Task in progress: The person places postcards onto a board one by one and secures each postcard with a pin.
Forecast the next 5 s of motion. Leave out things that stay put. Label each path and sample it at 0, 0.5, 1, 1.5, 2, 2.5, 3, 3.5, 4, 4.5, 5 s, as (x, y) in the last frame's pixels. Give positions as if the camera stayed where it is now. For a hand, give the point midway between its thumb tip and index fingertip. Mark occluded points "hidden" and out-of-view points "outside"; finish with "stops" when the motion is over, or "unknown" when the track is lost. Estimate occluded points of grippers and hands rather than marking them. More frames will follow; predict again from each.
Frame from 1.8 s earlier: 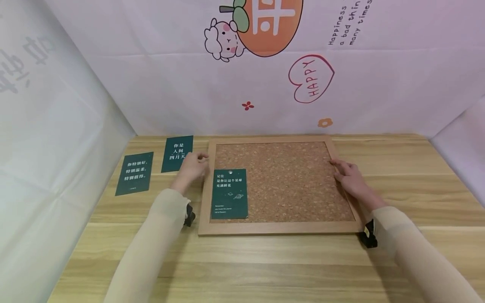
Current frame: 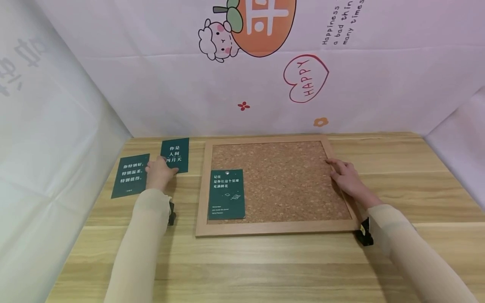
dark green postcard reading 你是人间四月天: (174, 156) (173, 156) (172, 154) (174, 150) (181, 149) (201, 150) (225, 155) (249, 166) (261, 174) (267, 180) (269, 185)
left hand: (174, 164) (174, 163) (176, 157) (169, 148) (174, 148) (195, 149) (221, 155) (244, 167) (256, 175) (263, 179) (265, 180)

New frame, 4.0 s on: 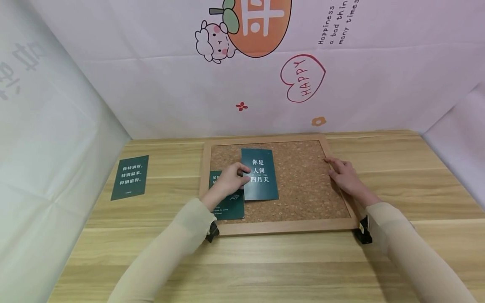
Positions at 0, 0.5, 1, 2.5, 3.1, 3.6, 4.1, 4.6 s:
dark green postcard reading 你是人间四月天: (259, 174) (265, 179) (268, 185) (269, 188) stops
left hand: (255, 175) (262, 179) (264, 180) (265, 178) (266, 180) stops

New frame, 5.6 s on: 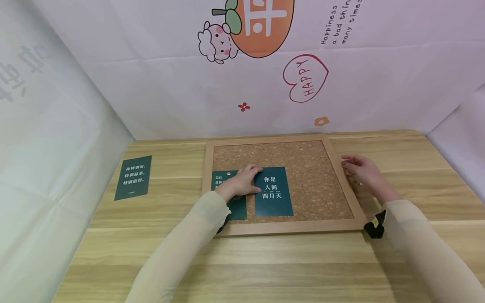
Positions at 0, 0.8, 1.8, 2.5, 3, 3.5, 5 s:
small metal thumbtack: hidden hidden hidden hidden (351, 180) (350, 181) (309, 155)
right hand: (348, 159) (356, 171) (357, 179) (356, 181) (357, 182) (355, 181) (312, 153)

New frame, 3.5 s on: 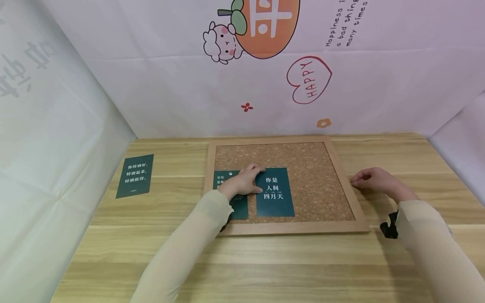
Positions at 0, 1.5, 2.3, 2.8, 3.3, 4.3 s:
small metal thumbtack: (352, 183) (311, 156) (279, 164) (272, 167) stops
right hand: (357, 183) (314, 155) (285, 161) (277, 165) stops

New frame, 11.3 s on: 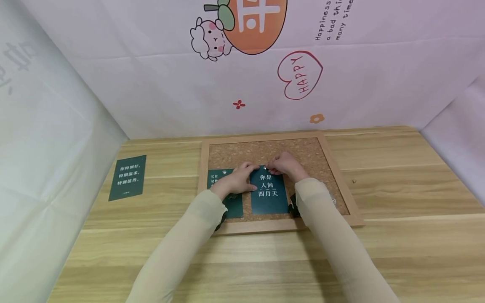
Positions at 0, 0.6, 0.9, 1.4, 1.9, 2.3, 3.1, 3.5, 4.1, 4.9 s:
right hand: (272, 167) (273, 168) (274, 168) (274, 168) (277, 164) (297, 161) (331, 158) (332, 160) (331, 162) (329, 164)

